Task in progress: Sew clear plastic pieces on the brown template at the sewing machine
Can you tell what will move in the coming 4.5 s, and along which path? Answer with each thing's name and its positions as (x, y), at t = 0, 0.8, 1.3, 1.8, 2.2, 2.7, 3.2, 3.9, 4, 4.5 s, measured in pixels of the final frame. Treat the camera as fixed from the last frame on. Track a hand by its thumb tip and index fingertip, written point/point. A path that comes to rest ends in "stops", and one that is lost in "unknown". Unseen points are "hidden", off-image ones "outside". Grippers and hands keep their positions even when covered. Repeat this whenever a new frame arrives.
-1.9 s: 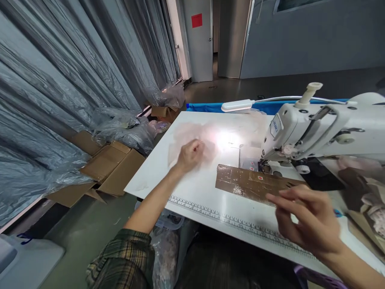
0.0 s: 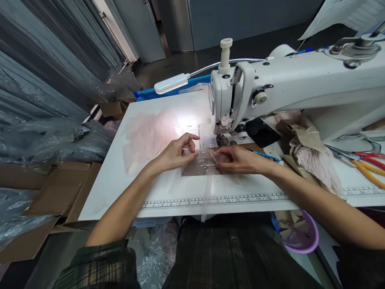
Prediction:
sheer pale pink piece: (206, 167) (212, 153) (216, 159) (215, 164) (216, 160) (219, 161) stops
left hand: (197, 155)/(200, 142) (204, 126)/(210, 128) (213, 165)/(216, 150) (212, 165)/(217, 164) (214, 161)/(216, 161) (217, 165)/(218, 164) (214, 162)/(215, 162) (215, 165)/(213, 165) (214, 165)/(214, 164) (214, 164)/(216, 163)
right hand: (218, 166)/(215, 164) (225, 155)/(222, 152) (226, 153)/(229, 153) (223, 161)/(217, 158) (220, 158)/(210, 150) (226, 158)/(215, 151) (227, 157)/(214, 150) (228, 154)/(217, 147) (231, 151)/(220, 143) (227, 157)/(215, 151)

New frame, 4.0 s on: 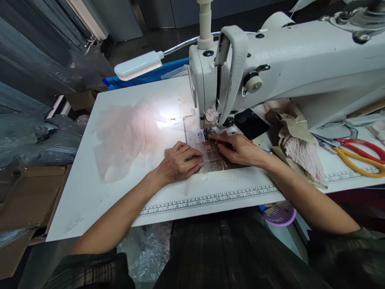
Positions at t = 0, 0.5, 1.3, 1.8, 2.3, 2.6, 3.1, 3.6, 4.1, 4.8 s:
left hand: (203, 163)/(202, 163) (202, 162)/(204, 161) (199, 156)/(199, 152) (199, 154)/(202, 145) (202, 153)/(203, 142) (202, 150)/(204, 140) (203, 151)/(205, 140) (203, 152)/(205, 141) (203, 156)/(206, 150) (202, 146)/(201, 135)
right hand: (219, 147)/(207, 138) (216, 154)/(203, 147) (217, 159)/(203, 157) (217, 160)/(203, 158) (216, 158)/(205, 156) (216, 155)/(204, 153) (216, 156)/(205, 153) (216, 156)/(204, 153) (217, 155)/(205, 153) (220, 147)/(211, 142)

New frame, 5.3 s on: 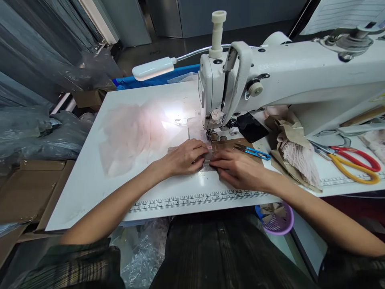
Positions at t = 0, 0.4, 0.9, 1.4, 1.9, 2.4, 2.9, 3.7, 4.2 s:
sheer pale pink piece: (203, 149) (202, 143) (203, 143) (202, 144) (202, 142) (200, 140) (199, 134) (195, 128) (194, 122)
left hand: (204, 159)/(210, 156) (209, 157)/(208, 157) (209, 160)/(209, 160) (207, 164)/(208, 162) (209, 159)/(206, 160) (208, 166)/(208, 162) (207, 161)/(206, 157) (205, 156)/(207, 145) (206, 154)/(208, 140)
right hand: (219, 173)/(209, 169) (231, 178)/(228, 184) (219, 153)/(208, 147) (221, 151)/(209, 147) (220, 150)/(209, 146) (217, 155)/(207, 153) (215, 151)/(206, 145) (215, 151)/(207, 145) (220, 140)/(215, 141)

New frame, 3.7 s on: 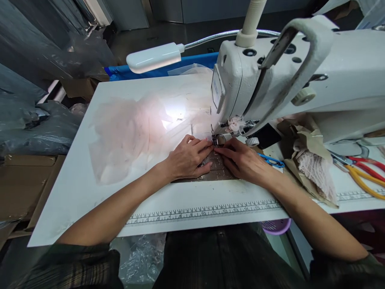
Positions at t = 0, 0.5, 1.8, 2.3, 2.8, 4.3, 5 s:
sheer pale pink piece: hidden hidden hidden hidden (112, 160) (225, 219) (209, 166)
right hand: (223, 158)/(214, 150) (230, 147)/(223, 147) unknown

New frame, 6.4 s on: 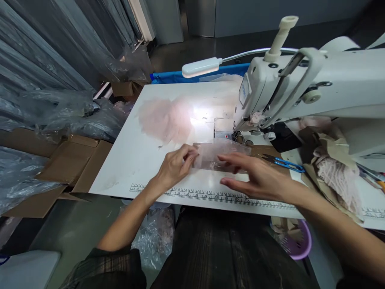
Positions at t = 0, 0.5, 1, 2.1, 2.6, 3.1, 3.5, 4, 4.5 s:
sheer pale pink piece: (218, 157) (217, 194) (219, 189) (230, 154) (225, 157) (225, 158) (220, 156) (208, 158) (188, 153)
pile of sheer pink pieces: (165, 119) (165, 119) (165, 119) (165, 119) (165, 119) (165, 119) (165, 119) (157, 117) (157, 113)
left hand: (198, 157)/(198, 157) (186, 163)/(193, 139) (211, 162)/(221, 151) (232, 167)/(233, 150) (229, 156)/(232, 145) (227, 163)/(227, 163) (224, 163)/(226, 156) (189, 134)/(180, 117) (155, 113)/(159, 108)
right hand: (224, 187)/(216, 163) (223, 192)/(203, 185) (221, 190)/(211, 185) (237, 146)/(239, 151) (234, 159)/(229, 158) (236, 155)/(225, 148) (234, 155)/(225, 148) (221, 169)/(212, 156) (185, 168)/(183, 160)

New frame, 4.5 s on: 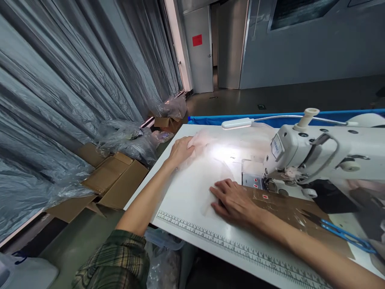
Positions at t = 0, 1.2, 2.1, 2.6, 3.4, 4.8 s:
sheer pale pink piece: (217, 189) (207, 167) hidden hidden hidden hidden
sheer pale pink piece: hidden hidden (205, 167) (203, 166) (227, 187) (264, 209)
left hand: (193, 148)/(196, 144) (201, 162)/(198, 159) (204, 165)/(206, 163) (200, 161)/(202, 165) (223, 200)/(223, 171) (214, 161)/(211, 149)
right hand: (213, 204)/(211, 194) (208, 174)/(207, 165) (226, 181)/(220, 178) (229, 190)/(222, 187) (240, 183)/(239, 187) (289, 234)/(276, 223)

